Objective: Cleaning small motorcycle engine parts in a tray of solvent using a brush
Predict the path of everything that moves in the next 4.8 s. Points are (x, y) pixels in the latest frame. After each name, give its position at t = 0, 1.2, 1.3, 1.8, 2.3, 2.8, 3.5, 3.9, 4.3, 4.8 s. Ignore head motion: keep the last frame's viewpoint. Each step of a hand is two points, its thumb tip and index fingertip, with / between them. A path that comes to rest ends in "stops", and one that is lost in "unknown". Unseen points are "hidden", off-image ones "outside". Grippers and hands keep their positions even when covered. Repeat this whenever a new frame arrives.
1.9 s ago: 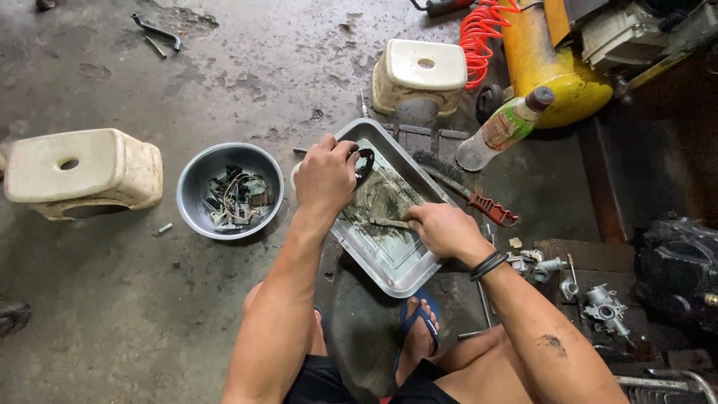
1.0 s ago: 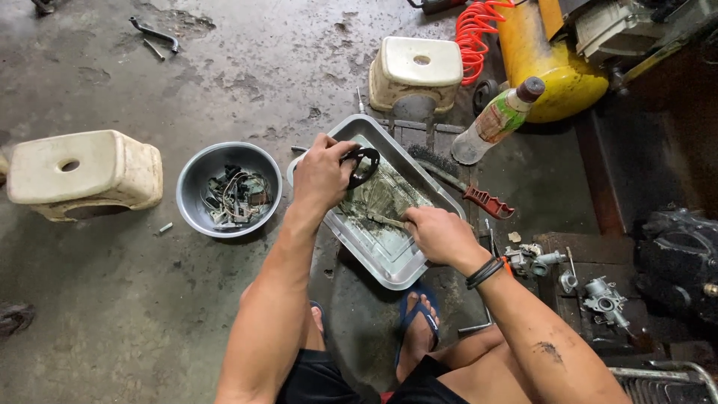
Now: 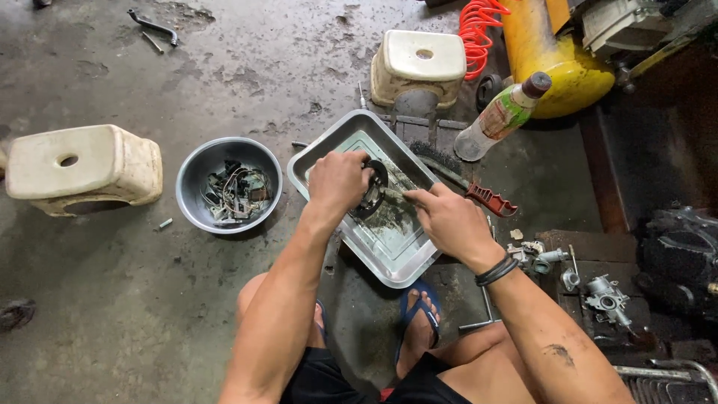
black round perforated metal plate: (370, 186) (383, 179) stops
left hand: (368, 174)/(368, 164) (383, 172)/(377, 169) stops

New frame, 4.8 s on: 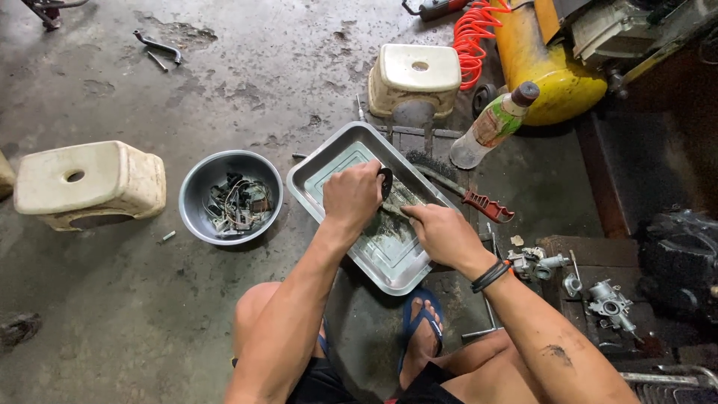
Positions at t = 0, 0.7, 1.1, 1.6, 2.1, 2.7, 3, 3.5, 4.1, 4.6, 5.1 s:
black round perforated metal plate: (385, 184) (347, 169) (361, 180) (363, 184) (363, 183) (365, 183) (364, 182) (366, 183) (368, 186) stops
small cleaning brush with a pale handle: (394, 210) (376, 213) (384, 207) (387, 196) (383, 207) (378, 209) (378, 207) (379, 206) (385, 198) stops
left hand: (381, 180)/(376, 178) (344, 159)/(340, 153) (358, 171)/(354, 163) (360, 175)/(354, 169) (359, 176)/(354, 167) (358, 176)/(353, 169) (357, 175)/(353, 169) (358, 176)/(353, 170) (362, 178)/(359, 172) stops
right hand: (414, 222)/(403, 212) (397, 213)/(382, 213) (408, 210)/(395, 204) (408, 204)/(397, 196) (404, 211)/(394, 205) (399, 212)/(389, 208) (399, 211)/(390, 208) (403, 207)/(391, 205) (401, 199)/(398, 192) (406, 192)/(403, 184) (408, 186)/(403, 181)

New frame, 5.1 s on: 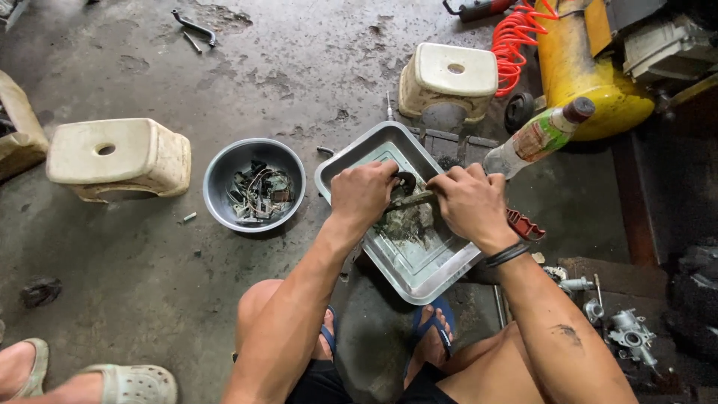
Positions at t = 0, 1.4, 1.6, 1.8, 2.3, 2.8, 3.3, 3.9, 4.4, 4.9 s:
black round perforated metal plate: (402, 186) (401, 187) (401, 185) (401, 185) (394, 188) (396, 185) (386, 186) stops
small cleaning brush with a pale handle: (414, 199) (408, 202) (414, 197) (413, 197) (420, 202) (440, 227) (409, 199) (399, 202) (397, 198) (402, 197)
left hand: (394, 180)/(391, 177) (394, 182)/(392, 176) (393, 182)/(393, 175) (394, 184)/(392, 178) (389, 182)/(385, 175) (388, 179)/(386, 169) (373, 185)/(370, 176) (370, 182)/(366, 174) (370, 182)/(366, 174) (373, 184)/(372, 175)
right hand: (438, 193)/(432, 187) (428, 201)/(424, 195) (436, 200)/(430, 189) (440, 193)/(436, 186) (445, 204)/(442, 195) (459, 221)/(456, 217) (434, 197)/(426, 191) (422, 199)/(415, 194) (420, 197)/(413, 192) (425, 194)/(421, 187)

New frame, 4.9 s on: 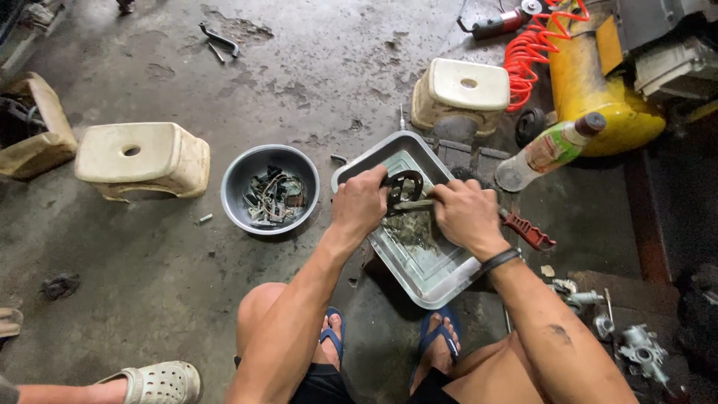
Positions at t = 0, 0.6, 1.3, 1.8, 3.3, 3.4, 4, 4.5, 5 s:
black round perforated metal plate: (402, 190) (408, 190) (406, 188) (406, 188) (373, 162) (380, 170) (403, 188) stops
small cleaning brush with a pale handle: (414, 205) (417, 206) (425, 198) (422, 202) (405, 213) (421, 230) (430, 213) (419, 202) (418, 203)
left hand: (387, 191)/(386, 183) (392, 193)/(391, 186) (391, 192)/(390, 185) (392, 191)/(390, 184) (358, 168)/(354, 162) (366, 173)/(362, 168) (386, 186)/(382, 179) (378, 190)/(375, 183) (377, 193)/(375, 187)
right hand: (436, 203)/(433, 197) (435, 207)/(433, 202) (448, 198)/(445, 190) (445, 201)/(442, 193) (425, 213)/(415, 211) (442, 223)/(432, 225) (457, 212)/(447, 209) (441, 201)/(432, 198) (441, 207)/(431, 202)

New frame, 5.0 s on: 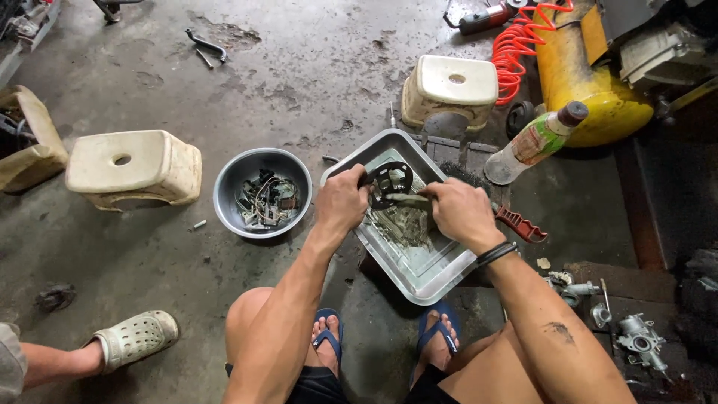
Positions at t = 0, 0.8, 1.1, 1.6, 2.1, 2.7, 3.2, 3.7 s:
small cleaning brush with a pale handle: (409, 199) (403, 199) (401, 200) (407, 197) (410, 198) (402, 200) (407, 194) (427, 183)
right hand: (433, 201)/(423, 197) (432, 200)/(421, 192) (433, 201)/(420, 193) (439, 193)/(425, 191) (437, 197)/(425, 191) (434, 200)/(419, 196) (441, 190)/(421, 192) (457, 186)/(445, 181)

